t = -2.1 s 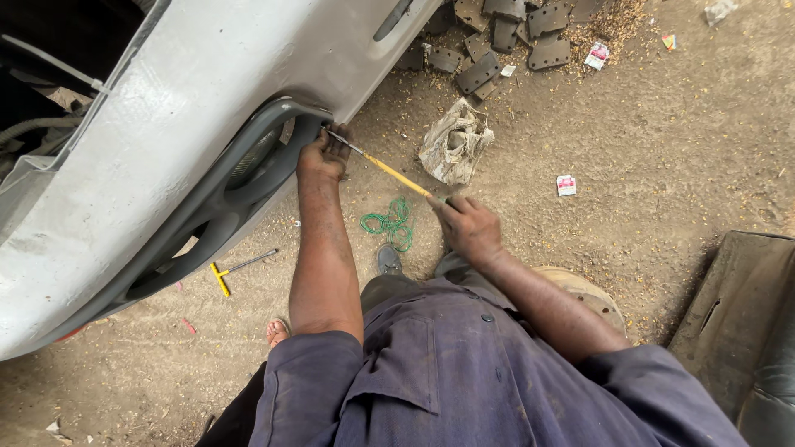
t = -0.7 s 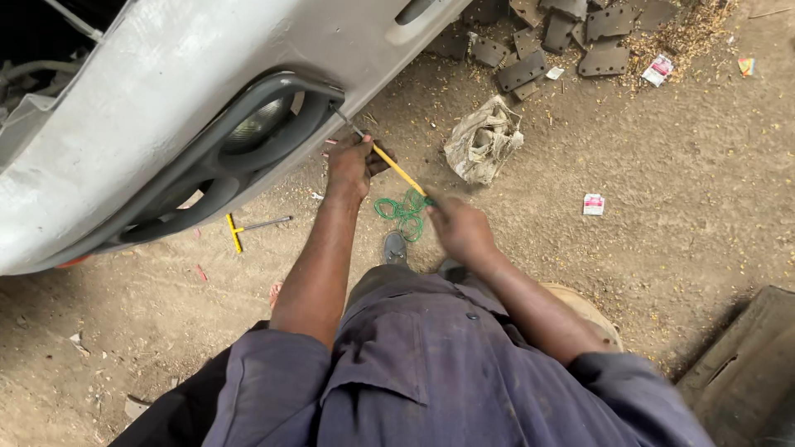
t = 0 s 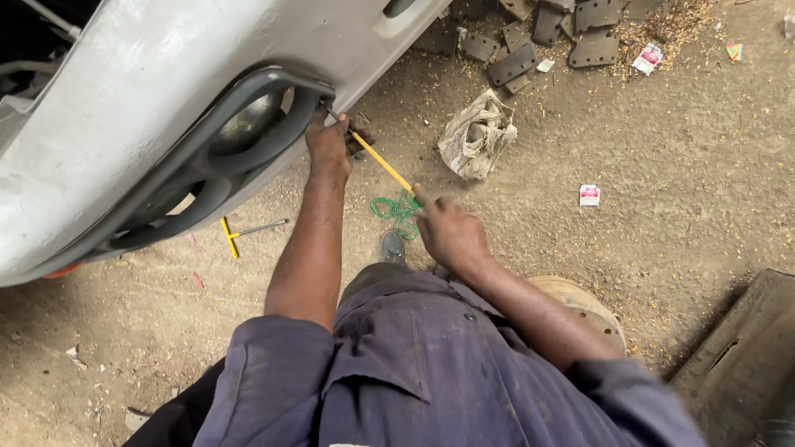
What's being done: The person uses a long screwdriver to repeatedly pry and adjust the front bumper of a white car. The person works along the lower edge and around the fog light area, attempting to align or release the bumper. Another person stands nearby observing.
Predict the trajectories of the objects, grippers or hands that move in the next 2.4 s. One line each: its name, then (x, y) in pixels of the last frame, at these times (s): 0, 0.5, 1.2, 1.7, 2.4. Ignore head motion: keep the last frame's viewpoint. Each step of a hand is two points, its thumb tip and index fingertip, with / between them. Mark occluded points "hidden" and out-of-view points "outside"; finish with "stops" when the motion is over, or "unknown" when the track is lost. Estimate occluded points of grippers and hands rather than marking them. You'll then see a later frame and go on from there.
right hand: (422, 217)/(423, 192) (429, 196)/(422, 194) (422, 202)/(421, 182) stops

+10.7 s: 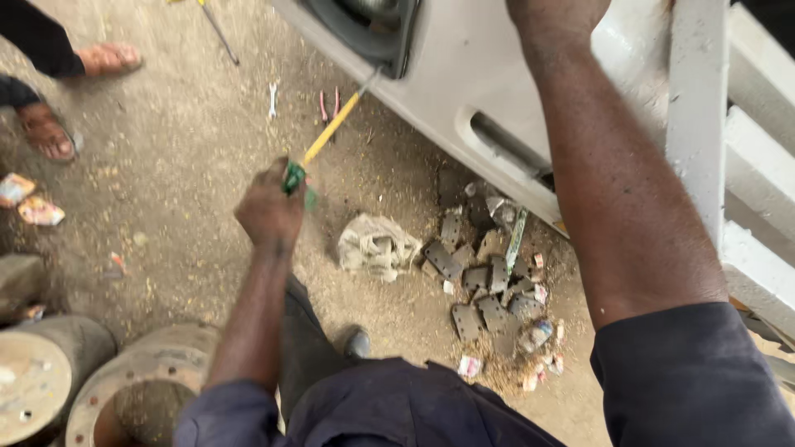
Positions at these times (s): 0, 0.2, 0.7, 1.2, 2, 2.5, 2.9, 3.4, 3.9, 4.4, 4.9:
long yellow screwdriver with green handle: (325, 137) (343, 146) (364, 144) (367, 150) (367, 154) (364, 148) (375, 154) (363, 147) (374, 156) (361, 147) (354, 148)
left hand: (316, 190)/(295, 171) (326, 185)/(321, 174) (341, 178)/(353, 183) (341, 194)/(352, 197) (337, 188)/(352, 196) (331, 181)/(324, 177) (340, 175)/(339, 172) (337, 175)/(329, 164) (344, 187)/(346, 182) (336, 188)/(342, 168) (325, 172)/(322, 160)
right hand: (519, 6)/outside (522, 10)/outside (428, 105)/(430, 86) (392, 81)/(393, 77) (400, 82)/(400, 76) (412, 80)/(400, 72) (418, 80)/(404, 73) (433, 82)/(419, 77) (423, 79)/(408, 76) (407, 104)/(388, 97) (393, 106)/(372, 104)

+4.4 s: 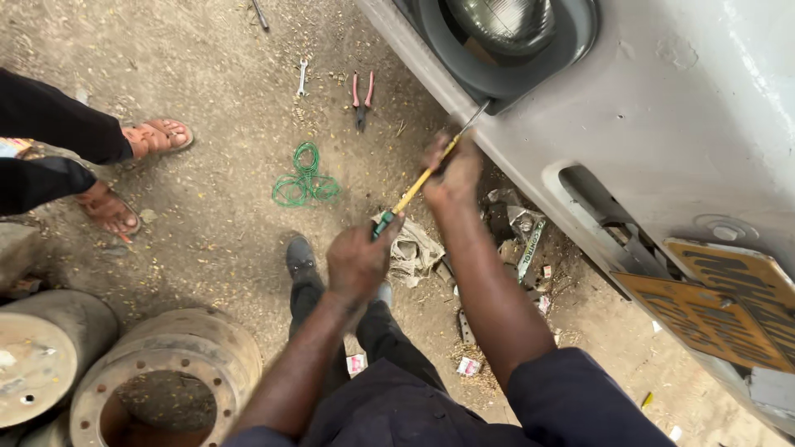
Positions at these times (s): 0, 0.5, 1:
left hand: (386, 234)/(397, 214) (383, 225)/(377, 205) (393, 255)/(397, 220)
right hand: (474, 136)/(453, 123) (460, 139)/(436, 133) (459, 141)/(439, 134)

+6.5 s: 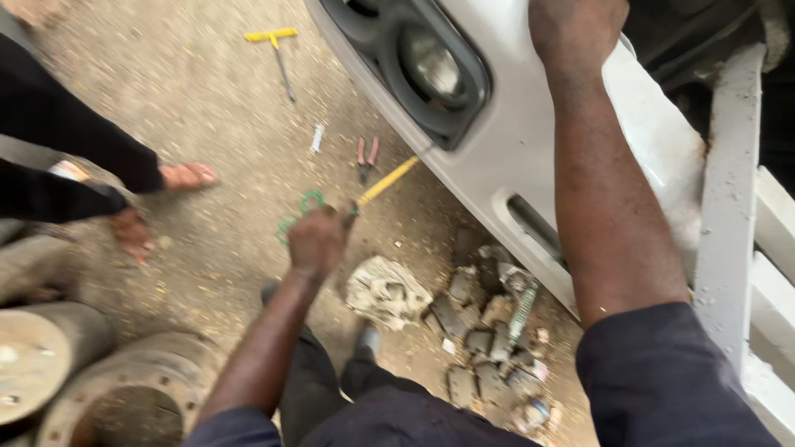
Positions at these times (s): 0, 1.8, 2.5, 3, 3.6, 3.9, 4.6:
long yellow screwdriver with green handle: (379, 187) (345, 132) (346, 121) (351, 130) (330, 120) (342, 125) (251, 85)
left hand: (357, 227)/(350, 213) (332, 167)/(334, 152) (328, 141)/(346, 148) (328, 166)/(331, 169) (319, 143)/(310, 137) (319, 155)/(315, 146) (213, 117)/(206, 105)

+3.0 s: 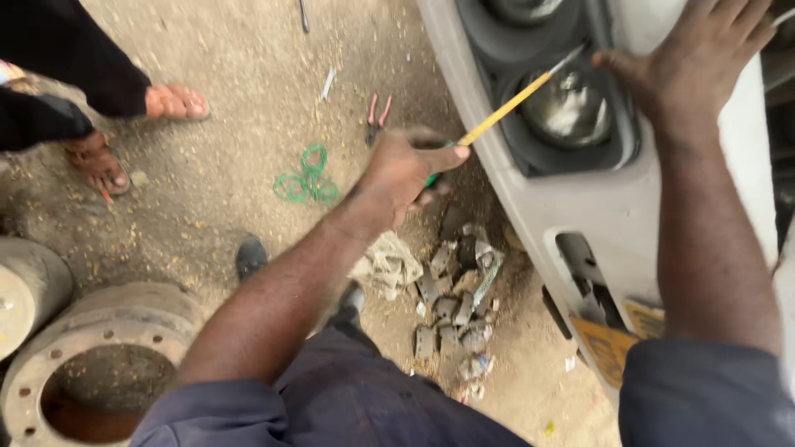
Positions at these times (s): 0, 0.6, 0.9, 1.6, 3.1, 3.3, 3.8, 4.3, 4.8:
long yellow screwdriver with green handle: (499, 113) (492, 101) (480, 98) outside outside outside outside outside outside
left hand: (456, 152)/(451, 153) (466, 127)/(454, 114) (441, 131)/(433, 115) (318, 46)/(300, 18) outside (300, 12)/(290, 5) outside outside outside
right hand: (614, 58)/outside (595, 62)/outside (583, 60)/outside outside outside outside outside outside outside

